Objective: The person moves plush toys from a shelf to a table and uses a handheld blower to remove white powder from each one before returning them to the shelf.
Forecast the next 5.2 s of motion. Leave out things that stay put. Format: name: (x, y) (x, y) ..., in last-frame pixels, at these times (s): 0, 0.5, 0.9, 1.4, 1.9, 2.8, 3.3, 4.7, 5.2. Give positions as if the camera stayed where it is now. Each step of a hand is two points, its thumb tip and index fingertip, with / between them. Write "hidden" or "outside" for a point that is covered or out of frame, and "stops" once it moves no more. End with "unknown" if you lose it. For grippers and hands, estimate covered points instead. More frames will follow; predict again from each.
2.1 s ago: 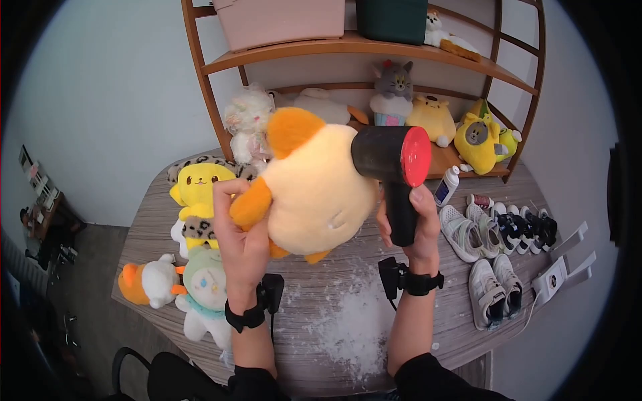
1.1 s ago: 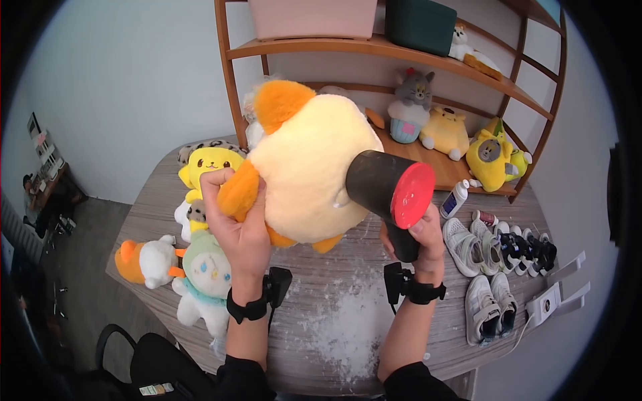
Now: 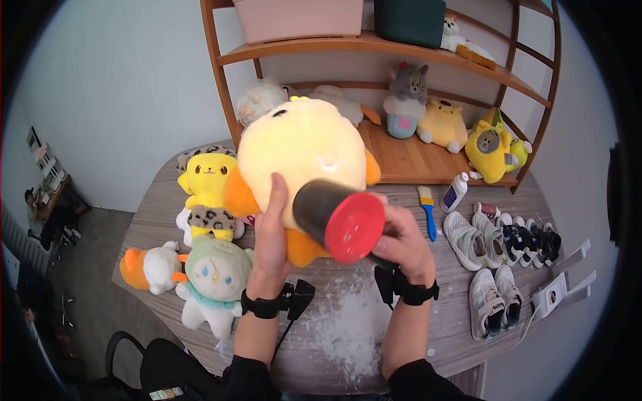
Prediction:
cream and orange fish plush: (301, 165) (262, 152) (275, 155) (322, 160) (345, 179) (298, 160) (265, 138) (297, 149) (315, 169)
black and red handheld blower: (341, 223) (328, 244) (392, 190) (413, 163) (417, 152) (407, 165) (367, 180) (420, 184) (419, 159)
left hand: (275, 174)/(303, 169) (213, 181)/(253, 151) (218, 182)/(255, 153) (286, 221)/(276, 153) (323, 220)/(264, 151) (288, 183)/(251, 153) (226, 176)/(238, 152) (284, 184)/(249, 161) (312, 205)/(268, 166)
right hand: (369, 249)/(348, 212) (359, 263)/(351, 237) (413, 218)/(389, 195) (434, 191)/(398, 178) (434, 203)/(407, 191) (424, 190)/(395, 187) (388, 204)/(365, 198) (444, 206)/(390, 217) (437, 186)/(403, 178)

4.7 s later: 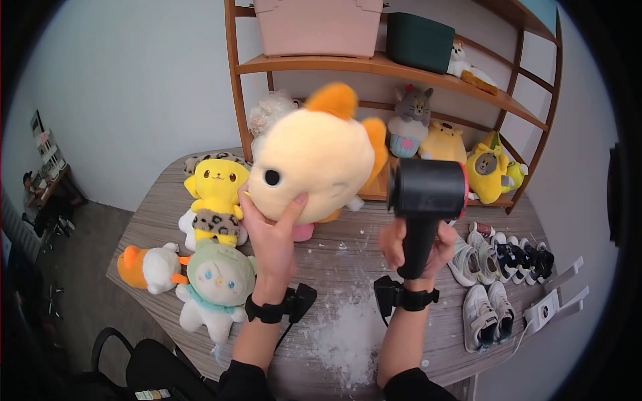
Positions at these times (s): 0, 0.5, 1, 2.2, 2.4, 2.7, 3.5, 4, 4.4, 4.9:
cream and orange fish plush: (314, 162) (327, 182) (304, 182) (352, 195) (337, 187) (312, 187) (265, 171) (258, 168) (241, 168) (250, 174)
black and red handheld blower: (425, 200) (424, 178) (405, 188) (401, 160) (401, 160) (414, 183) (366, 209) (329, 254) (369, 224) (378, 229)
left hand: (301, 193)/(267, 170) (326, 215)/(287, 176) (311, 216)/(292, 210) (333, 213)/(326, 187) (311, 200)/(310, 176) (317, 207)/(265, 157) (244, 184)/(253, 165) (258, 189)/(287, 169) (239, 188)/(266, 167) (253, 190)/(305, 176)
right hand: (446, 220)/(397, 229) (440, 203)/(408, 195) (426, 210)/(398, 205) (398, 203)/(385, 180) (409, 194)/(392, 176) (442, 202)/(400, 196) (402, 223)/(368, 226) (361, 272)/(357, 243) (387, 248)/(392, 226) (385, 256)/(395, 234)

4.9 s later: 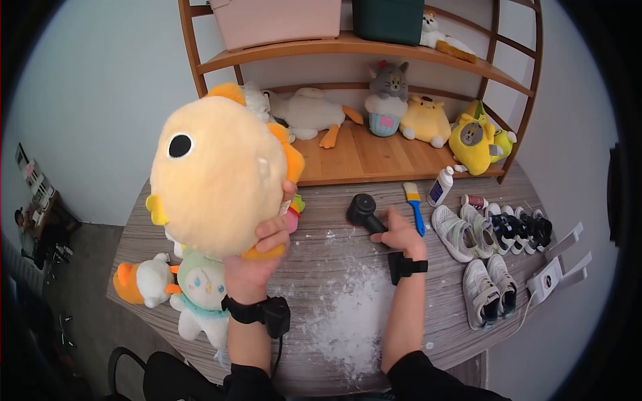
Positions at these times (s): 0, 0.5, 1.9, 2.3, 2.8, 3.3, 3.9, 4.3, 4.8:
cream and orange fish plush: (221, 174) (307, 173) (337, 119) (343, 115) stops
black and red handheld blower: (365, 213) (366, 229) (366, 229) (366, 229) (366, 229) (366, 229) (364, 216) (377, 169) (361, 155)
pink burger plush: (293, 214) (293, 214) (293, 214) (293, 214) (261, 214) (303, 198) (265, 161) (216, 162) (265, 172)
left hand: (220, 192)/(273, 170) (277, 183)/(270, 167) (234, 195)/(216, 181) (203, 201)/(183, 197) (235, 196)/(207, 184) (232, 179)/(277, 173) (205, 181)/(226, 159) (182, 187)/(204, 164) (223, 195)/(237, 162)
right hand: (374, 240)/(383, 216) (378, 221)/(369, 184) (341, 124)/(369, 115) (305, 169)/(316, 155) (294, 219)/(311, 197) (370, 196)/(378, 164) (365, 236)/(379, 221) (371, 181)/(366, 185) (362, 181)/(374, 160)

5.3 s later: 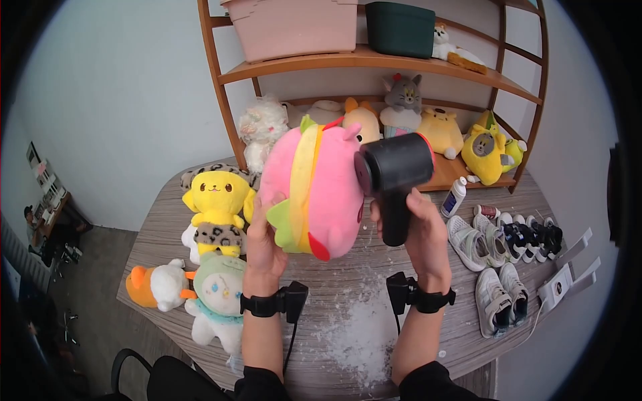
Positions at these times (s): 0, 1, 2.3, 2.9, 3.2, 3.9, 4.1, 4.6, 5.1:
black and red handheld blower: (394, 174) (356, 182) (380, 207) (397, 183) (350, 233) (360, 185) (374, 170) (359, 194) (322, 234)
pink burger plush: (313, 188) (290, 176) (304, 194) (298, 200) (286, 185) (283, 174) (303, 179) (286, 175) (272, 177)
left hand: (269, 202)/(278, 183) (284, 195)/(260, 174) (243, 206)/(266, 191) (247, 221)/(263, 209) (267, 216)/(278, 192) (291, 194)/(247, 176) (317, 207)/(259, 172) (291, 197)/(241, 182) (240, 191)/(253, 167)
right hand: (403, 196)/(383, 186) (382, 199)/(362, 209) (411, 215)/(380, 209) (427, 196)/(390, 196) (383, 235)/(360, 228) (377, 209)/(363, 194) (386, 197)/(371, 181) (375, 216)/(360, 195) (342, 256)/(341, 232)

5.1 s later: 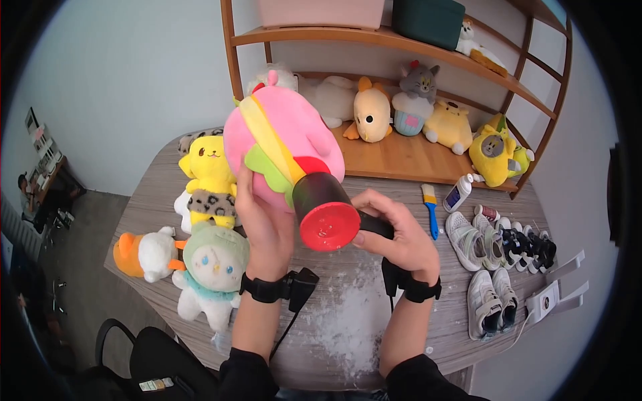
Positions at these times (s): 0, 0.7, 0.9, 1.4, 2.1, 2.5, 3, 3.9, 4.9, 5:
black and red handheld blower: (329, 213) (311, 230) (326, 217) (320, 232) (348, 189) (322, 224) (340, 227) (383, 185) (453, 157) (464, 163)
pink burger plush: (283, 144) (260, 148) (256, 146) (257, 144) (272, 140) (263, 140) (285, 140) (302, 132) (349, 180) (351, 192)
left hand: (244, 156)/(261, 133) (252, 154)/(258, 135) (258, 153)/(246, 135) (285, 161)/(235, 144) (292, 166)/(242, 146) (240, 156)/(246, 127) (239, 156)/(259, 124) (326, 191)/(263, 139) (249, 161)/(304, 149) (259, 163)/(309, 152)
right hand: (350, 239)/(350, 212) (338, 257)/(336, 227) (349, 243)/(351, 217) (347, 254)/(345, 226) (364, 224)/(360, 198) (348, 247)/(345, 221) (367, 252)/(359, 220) (404, 221)/(378, 188) (457, 195)/(436, 157) (460, 202)/(439, 157)

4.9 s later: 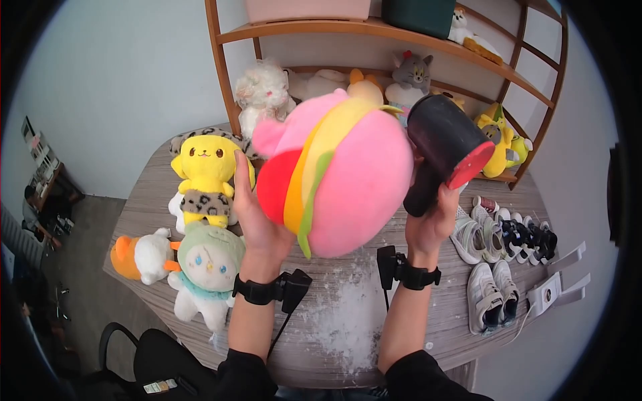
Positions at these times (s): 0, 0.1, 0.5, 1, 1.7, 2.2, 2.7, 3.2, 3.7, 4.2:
black and red handheld blower: (445, 147) (458, 153) (457, 147) (332, 189) (352, 220) (348, 205) (304, 236) (366, 180) (343, 211) (372, 208)
pink burger plush: (336, 174) (338, 187) (343, 190) (251, 150) (247, 160) (231, 160) (235, 155) (248, 152) (242, 153) (242, 160)
left hand: (233, 159)/(289, 144) (243, 161)/(295, 147) (266, 163)/(302, 150) (204, 163)/(216, 141) (220, 181)/(252, 161) (201, 183)/(230, 154) (174, 182)/(189, 135) (194, 189)/(200, 151) (180, 180)/(194, 145) (201, 157)/(201, 121)
right hand: (451, 188)/(428, 148) (454, 194)/(431, 148) (452, 192)/(430, 141) (357, 220)/(351, 186) (382, 236)/(364, 210) (366, 233)/(360, 196) (337, 256)/(320, 217) (372, 224)/(357, 189) (366, 242)/(351, 209) (404, 232)/(383, 202)

